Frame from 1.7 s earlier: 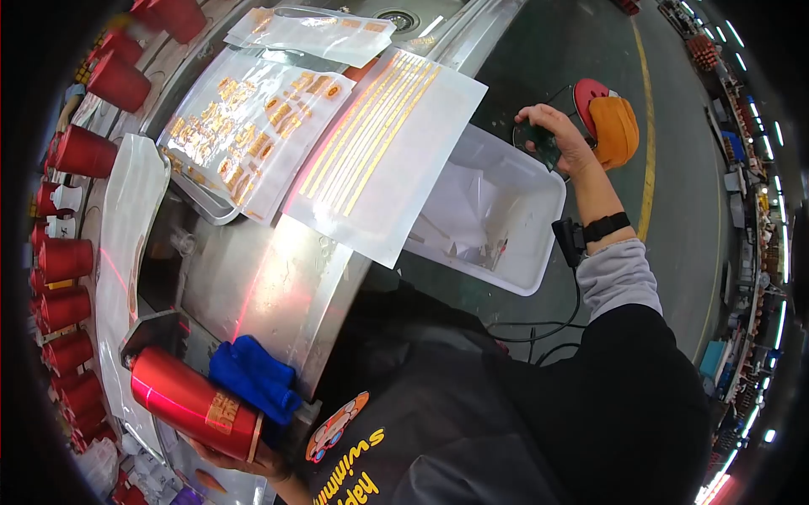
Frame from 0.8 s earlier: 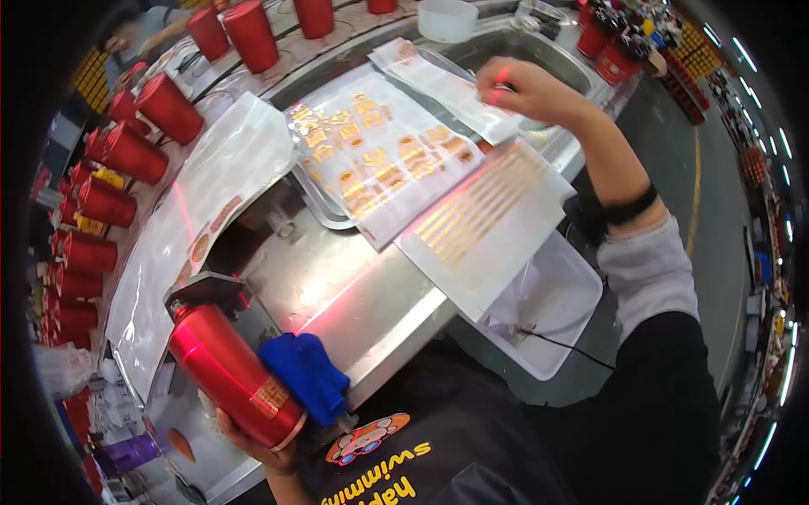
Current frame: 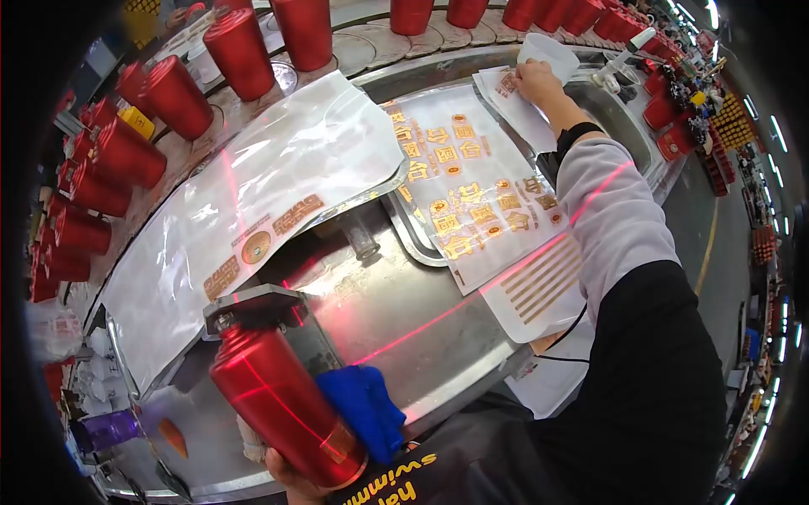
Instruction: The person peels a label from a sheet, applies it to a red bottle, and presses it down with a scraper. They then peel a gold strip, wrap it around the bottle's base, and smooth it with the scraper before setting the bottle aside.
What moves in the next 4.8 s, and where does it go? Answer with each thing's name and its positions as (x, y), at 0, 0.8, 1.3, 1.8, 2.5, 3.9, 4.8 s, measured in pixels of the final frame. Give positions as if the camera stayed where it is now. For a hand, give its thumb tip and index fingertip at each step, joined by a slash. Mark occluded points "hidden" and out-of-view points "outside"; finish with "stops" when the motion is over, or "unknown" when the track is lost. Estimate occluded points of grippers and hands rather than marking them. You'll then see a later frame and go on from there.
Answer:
red bottle: (287, 404) (285, 402) (294, 407) (286, 436) (290, 418) (287, 430) (289, 429)
gold Chinese-character label: (507, 85) (486, 86) (457, 114) (281, 429) (284, 418) (279, 398) (276, 411)
left hand: (261, 452)/(281, 399) (266, 452)/(281, 401) (364, 456)/(254, 418) (351, 476)/(249, 442) (267, 412)/(213, 353) (236, 423)/(224, 355) (271, 427)/(224, 357)
right hand: (513, 81)/(519, 78) (493, 95)/(498, 91) (473, 107)/(477, 101) (277, 402)/(272, 399) (313, 428)/(276, 416) (319, 447)/(282, 399) (320, 448)/(282, 417)

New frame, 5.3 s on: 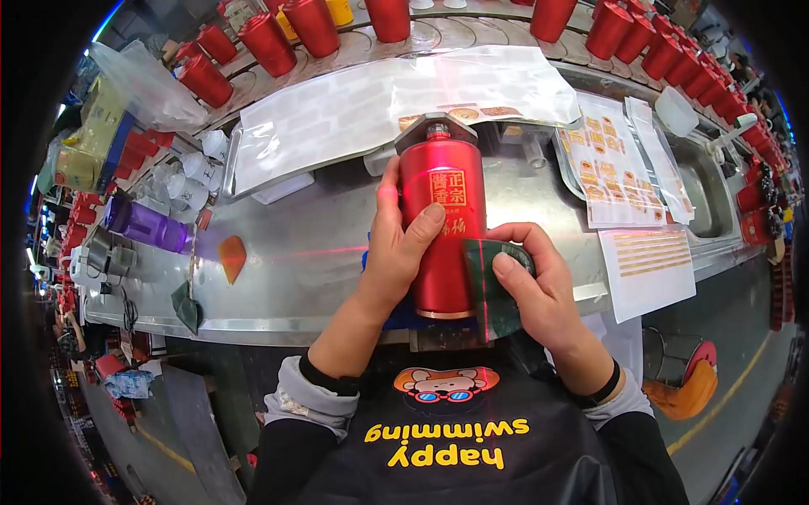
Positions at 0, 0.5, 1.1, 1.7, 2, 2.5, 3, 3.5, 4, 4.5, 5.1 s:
dark green scraper: (493, 285) (484, 285) (482, 284) (484, 286) (483, 285) (484, 287) (482, 288) (483, 288) (483, 287) (483, 287) (516, 205)

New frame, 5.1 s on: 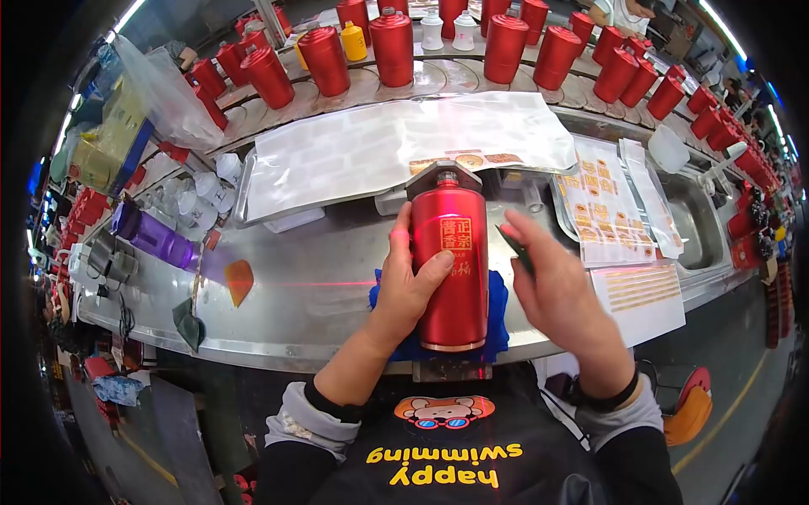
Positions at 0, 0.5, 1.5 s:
dark green scraper: (516, 249) (500, 242) (476, 267)
left hand: (447, 252)/(415, 205) (440, 230)/(421, 200) (465, 348)/(411, 262)
right hand: (516, 277)/(503, 221) (508, 271)/(472, 230) (484, 264)/(488, 246)

